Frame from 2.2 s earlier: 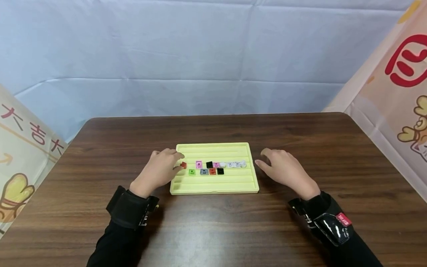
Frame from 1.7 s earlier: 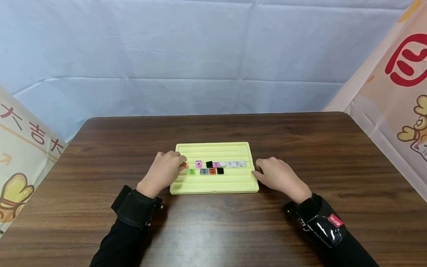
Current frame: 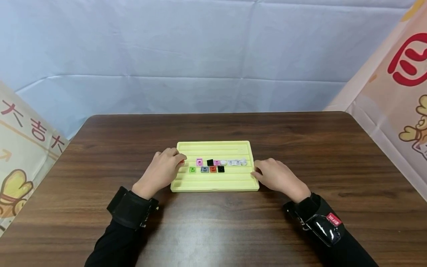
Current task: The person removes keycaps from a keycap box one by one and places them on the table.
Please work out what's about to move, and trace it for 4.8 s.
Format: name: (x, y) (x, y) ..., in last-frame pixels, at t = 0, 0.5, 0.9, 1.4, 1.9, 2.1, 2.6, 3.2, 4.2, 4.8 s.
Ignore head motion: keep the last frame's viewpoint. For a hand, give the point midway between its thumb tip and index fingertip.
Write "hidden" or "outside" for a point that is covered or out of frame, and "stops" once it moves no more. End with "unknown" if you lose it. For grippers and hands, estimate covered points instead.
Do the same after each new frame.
red keycap: (182, 162) (178, 168) (206, 176) (206, 176) (206, 176) (206, 176) (206, 177) (203, 177) hidden hidden
left hand: (189, 163) (184, 170) (185, 172) (194, 175) (207, 177) (211, 177) (213, 178) (209, 178) (201, 175) (190, 183)

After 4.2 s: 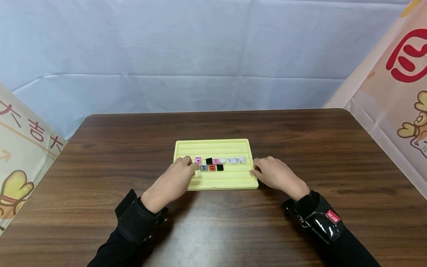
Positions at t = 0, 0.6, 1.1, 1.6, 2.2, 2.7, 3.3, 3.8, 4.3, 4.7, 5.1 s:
left hand: (200, 174) (190, 182) (185, 191) (185, 196) (182, 196) (180, 197) (180, 194) (179, 194) (179, 192) (178, 184) (186, 175)

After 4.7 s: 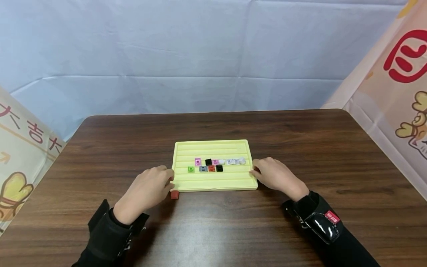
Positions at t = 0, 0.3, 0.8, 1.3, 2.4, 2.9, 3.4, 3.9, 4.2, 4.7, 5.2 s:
green keycap: (191, 170) (191, 170) (191, 170) hidden hidden hidden hidden hidden (182, 175) stops
left hand: (178, 185) (185, 176) (197, 169) (197, 169) (197, 169) (198, 168) (194, 171) (192, 174) (190, 177) stops

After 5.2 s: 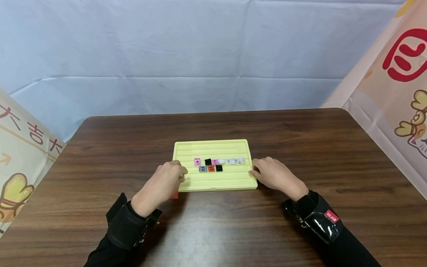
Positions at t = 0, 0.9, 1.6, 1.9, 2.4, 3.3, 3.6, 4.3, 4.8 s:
green keycap: (182, 177) (188, 194) (187, 197) (186, 198) (185, 200) (183, 197) stops
left hand: (190, 180) (191, 197) (189, 198) (188, 197) (191, 195) (188, 194) (187, 192) (184, 191) (179, 186)

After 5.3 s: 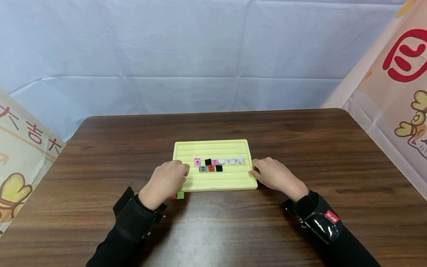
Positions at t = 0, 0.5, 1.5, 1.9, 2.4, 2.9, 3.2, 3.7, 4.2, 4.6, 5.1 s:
left hand: (189, 179) (196, 171) (201, 162) (202, 162) (203, 165) (198, 168) (191, 165) (191, 165) (190, 166) stops

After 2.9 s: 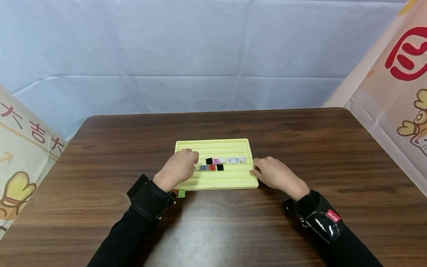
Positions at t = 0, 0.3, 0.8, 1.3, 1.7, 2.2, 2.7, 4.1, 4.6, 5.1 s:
left hand: (199, 167) (193, 164) (192, 164) (191, 165) (192, 167) (193, 168) (196, 174) (194, 185) (195, 188) (200, 191)

